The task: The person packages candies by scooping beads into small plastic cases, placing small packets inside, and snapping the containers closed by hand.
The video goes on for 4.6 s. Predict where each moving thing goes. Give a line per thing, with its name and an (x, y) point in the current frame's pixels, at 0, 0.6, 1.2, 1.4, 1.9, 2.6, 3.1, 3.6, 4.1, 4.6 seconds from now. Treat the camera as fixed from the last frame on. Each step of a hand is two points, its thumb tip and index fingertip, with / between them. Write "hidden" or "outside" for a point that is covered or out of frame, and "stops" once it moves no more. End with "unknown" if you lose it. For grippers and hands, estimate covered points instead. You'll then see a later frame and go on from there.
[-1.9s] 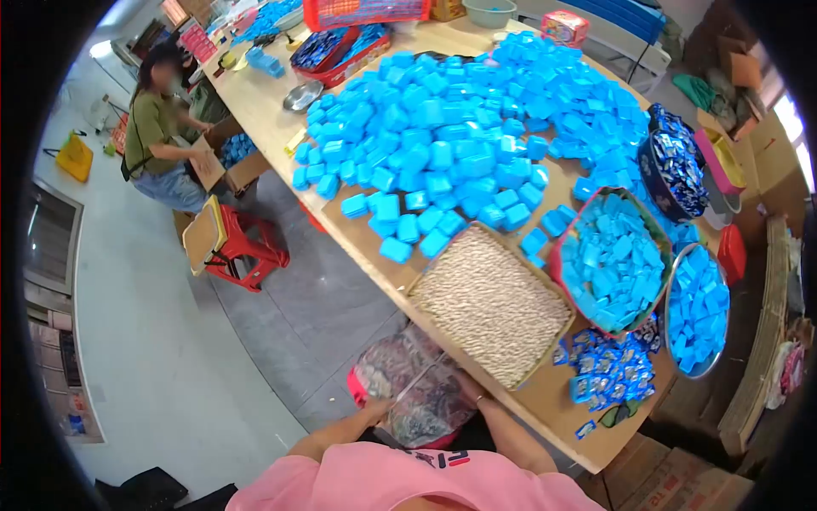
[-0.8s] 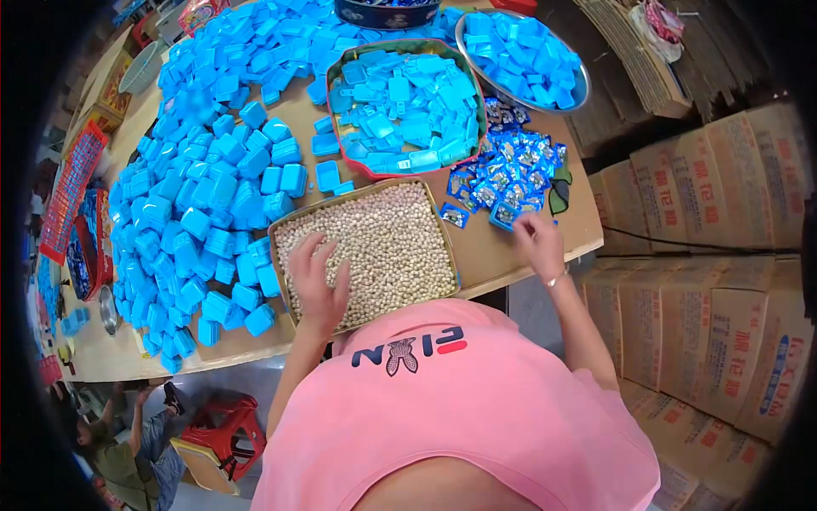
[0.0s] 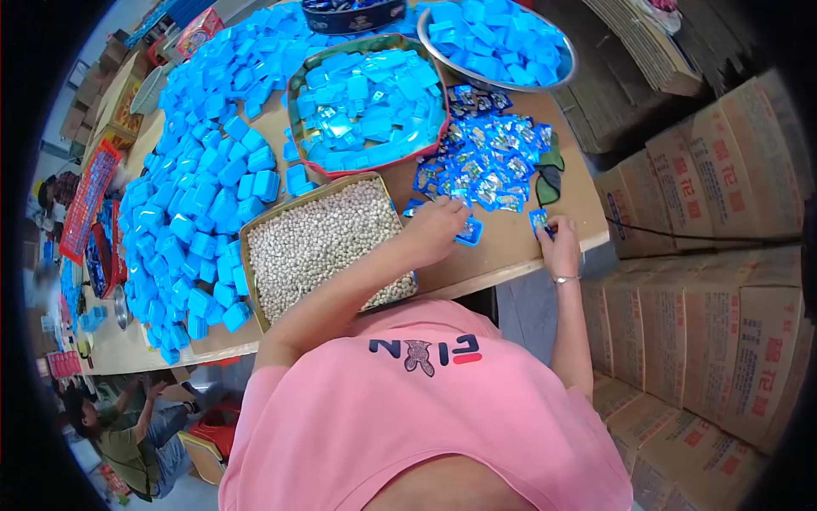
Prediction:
blue plastic case base: (468, 233) (402, 245) (313, 253) (294, 247) (307, 249) (298, 270) (307, 268) (310, 262) (284, 277) (286, 285)
blue plastic case insert tray: (468, 230) (402, 239) (312, 249) (293, 244) (309, 225) (305, 260) (311, 260) (308, 259) (282, 274) (284, 283)
small blue printed packet: (540, 224) (406, 234) (317, 248) (296, 243) (303, 247) (314, 254) (319, 252) (313, 256) (288, 271) (288, 280)
blue lid with strap tabs: hidden hidden hidden hidden hidden hidden hidden hidden (323, 172) (340, 239)
left hand: (454, 237)/(468, 214) (407, 266)/(408, 227) (307, 254)/(308, 228) (293, 248)/(289, 225) (314, 271)/(305, 236) (312, 291)/(299, 253) (319, 286)/(302, 248) (302, 259)/(303, 245) (273, 268)/(280, 253) (287, 290)/(281, 264)
right hand: (544, 233)/(552, 224) (420, 243)/(412, 232) (364, 140)/(363, 135) (314, 185)/(301, 174) (326, 251)/(309, 221) (329, 275)/(295, 249) (328, 273)/(295, 251) (327, 198)/(318, 183) (337, 175)/(329, 167) (363, 231)/(361, 223)

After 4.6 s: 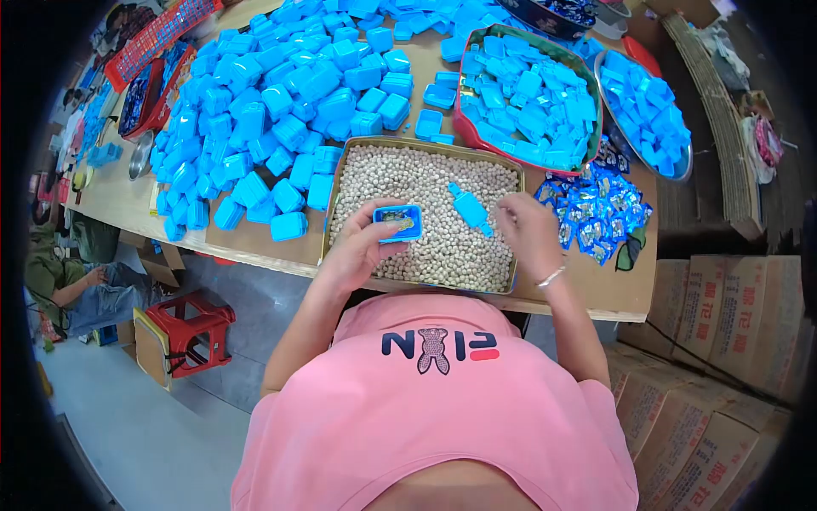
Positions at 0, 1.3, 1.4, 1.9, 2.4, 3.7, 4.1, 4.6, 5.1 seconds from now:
blue plastic case base: (397, 226) (425, 250) (425, 250) (427, 253) (430, 254) (429, 249) (430, 248) (430, 240) (423, 240)
blue plastic case insert tray: (397, 222) hidden hidden hidden hidden hidden (431, 256) (431, 252) (424, 261)
blue lid with strap tabs: (470, 210) (424, 246) (423, 246) (427, 248) (428, 252) (428, 259) (432, 260) (430, 263) (426, 276)
left hand: (401, 232)/(402, 201) (432, 266)/(439, 225) (432, 266)/(439, 226) (430, 271)/(438, 230) (431, 277)/(438, 232) (429, 272)/(437, 238) (425, 280)/(435, 236) (427, 281)/(435, 234) (422, 289)/(419, 227)
right hand: (497, 215)/(500, 207) (447, 261)/(437, 245) (448, 262)/(438, 245) (450, 264)/(440, 249) (450, 267)/(441, 251) (449, 272)/(439, 258) (448, 270)/(444, 235) (443, 268)/(440, 225) (441, 285)/(437, 229)

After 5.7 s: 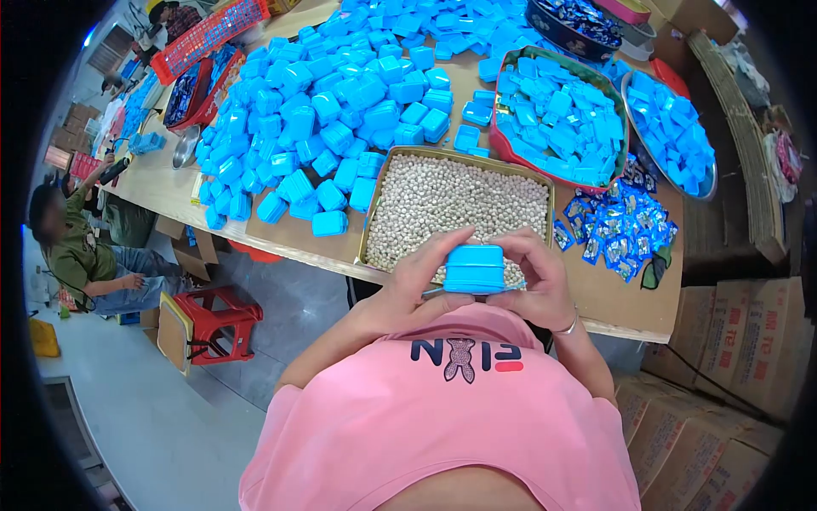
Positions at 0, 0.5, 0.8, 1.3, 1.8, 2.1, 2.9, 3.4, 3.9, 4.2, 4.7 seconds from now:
blue plastic case base: (475, 257) (470, 257) (466, 251) (453, 247) (454, 240) (450, 248) (452, 244) (455, 245) (453, 251) (449, 256) (445, 243)
blue plastic case insert tray: (475, 277) (470, 278) (467, 270) (461, 239) (464, 232) (461, 240) (460, 232) (460, 238) (462, 245) (457, 251) (447, 263)
blue lid with strap tabs: (474, 290) (472, 292) (470, 283) (470, 228) (472, 221) (469, 231) (467, 220) (466, 230) (471, 237) (447, 249) (450, 279)
left hand: (464, 298)/(472, 230) (466, 301)/(466, 240) (462, 290)/(461, 232) (470, 267)/(472, 233) (473, 263)/(471, 228) (469, 261)/(464, 228) (462, 261)/(463, 219) (462, 269)/(464, 227) (463, 275)/(469, 221) (451, 278)/(457, 218) (452, 294)/(428, 217)
right hand: (484, 305)/(487, 244) (485, 303)/(487, 242) (480, 296)/(482, 238) (481, 259)/(477, 224) (481, 252)/(482, 214) (479, 260)/(478, 224) (478, 247)/(478, 214) (480, 257)/(477, 225) (481, 266)/(478, 233) (463, 270)/(457, 240) (459, 287)/(462, 227)

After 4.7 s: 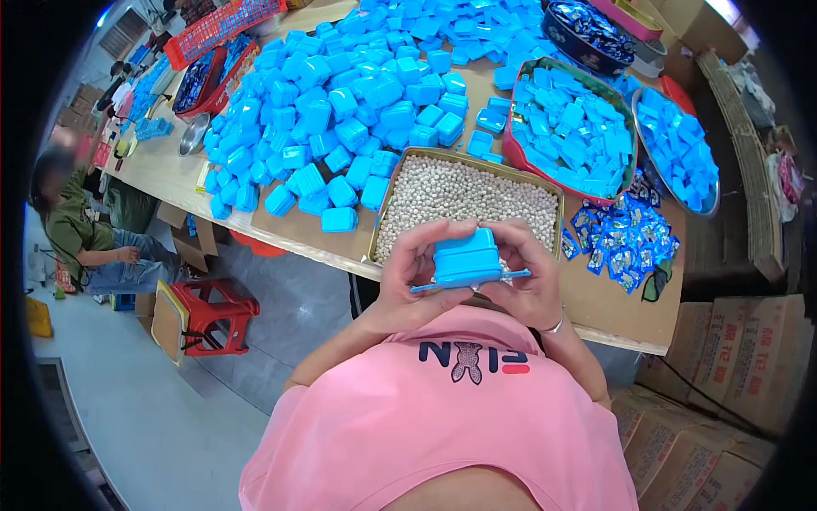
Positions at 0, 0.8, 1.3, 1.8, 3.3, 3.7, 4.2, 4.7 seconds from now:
blue plastic case base: (465, 243) (476, 259) (471, 251) (473, 238) (481, 246) (476, 257) (475, 263) (471, 244)
blue plastic case insert tray: (466, 263) (480, 256) (484, 234) (486, 234) (483, 266) (477, 277) (474, 283) (469, 257)
blue lid with strap tabs: (468, 278) (484, 254) (491, 227) (496, 230) (484, 282) (477, 291) (475, 294) (469, 266)
left hand: (469, 294)/(453, 216) (473, 283)/(478, 234) (456, 246)/(462, 213) (473, 260)/(482, 210) (480, 299)/(479, 244) (472, 302)/(482, 236) (473, 308)/(486, 267) (478, 269)/(482, 230)
right hand: (475, 288)/(482, 229) (496, 268)/(501, 232) (495, 254)/(505, 219) (493, 257)/(503, 218) (480, 287)/(497, 221) (479, 295)/(493, 233) (479, 312)/(492, 242) (470, 276)/(482, 225)

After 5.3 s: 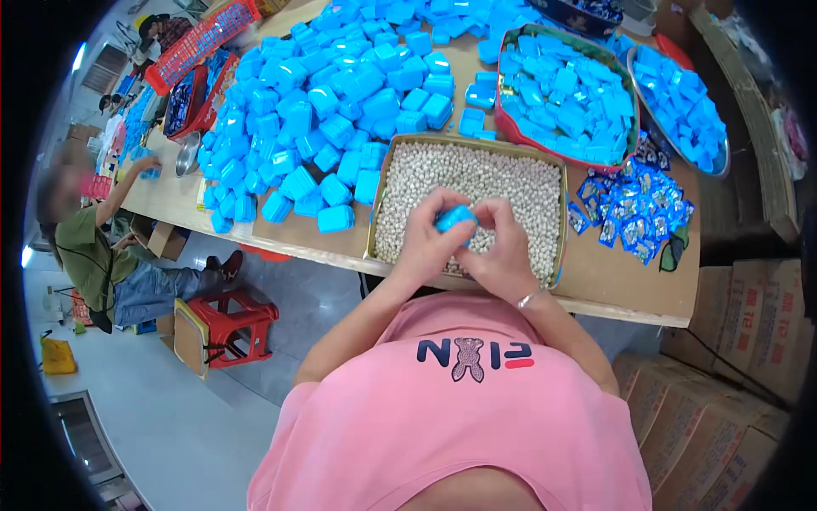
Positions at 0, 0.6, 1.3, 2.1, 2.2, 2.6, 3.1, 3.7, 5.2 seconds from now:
blue plastic case base: (454, 221) (440, 241) (460, 243) (310, 93) (281, 66) (284, 49) hidden hidden hidden
blue plastic case insert tray: (454, 224) (440, 244) (460, 246) (310, 94) (282, 67) (284, 50) hidden hidden hidden
blue lid with strap tabs: (456, 226) (439, 248) (460, 249) (311, 95) (282, 68) (284, 51) hidden hidden hidden
left hand: (460, 233)/(454, 189) (439, 251)/(449, 214) (469, 256)/(469, 220) (320, 82)/(306, 86) (296, 55)/(280, 63) (300, 46)/(268, 40) (372, 378)/(376, 388) (350, 379)/(353, 389) (604, 358)/(593, 352)
right hand: (459, 249)/(475, 212) (457, 257)/(450, 241) (487, 249)/(484, 248) (658, 117)/(672, 112) (663, 123)/(677, 115) (674, 137)/(686, 125) (535, 430)/(533, 427) (522, 445)/(523, 444) (634, 316)/(620, 319)

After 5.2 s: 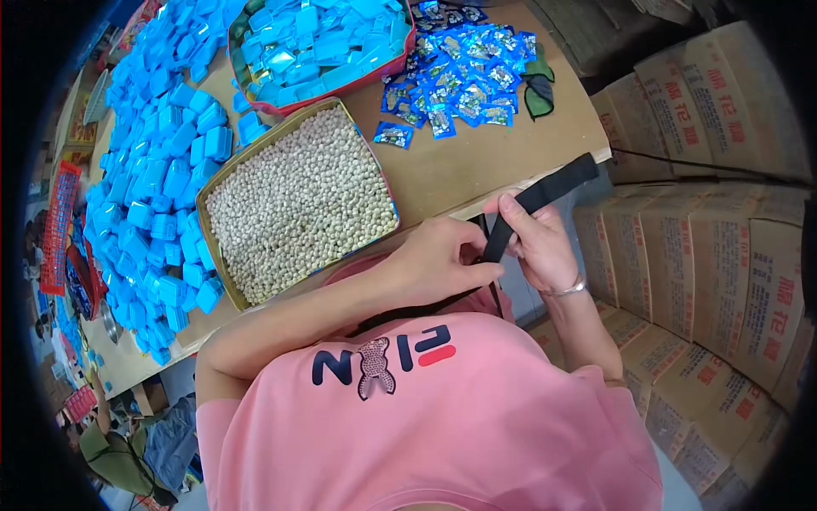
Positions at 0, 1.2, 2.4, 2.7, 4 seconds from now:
empty blue plastic case: hidden hidden (301, 147) (260, 215) (232, 277)
empty blue plastic case: hidden hidden (308, 123) (274, 184) (262, 146)
nested blue plastic cases: hidden hidden (309, 135) (272, 200) (289, 152)
left hand: (489, 271)/(477, 268) (335, 320)/(351, 293) (282, 223)/(263, 182) (267, 218)/(261, 190) (247, 281)/(227, 261)
right hand: (500, 200)/(486, 213) (539, 257)/(538, 245) (326, 160)/(311, 124) (292, 207)/(281, 190) (276, 227)/(256, 219)

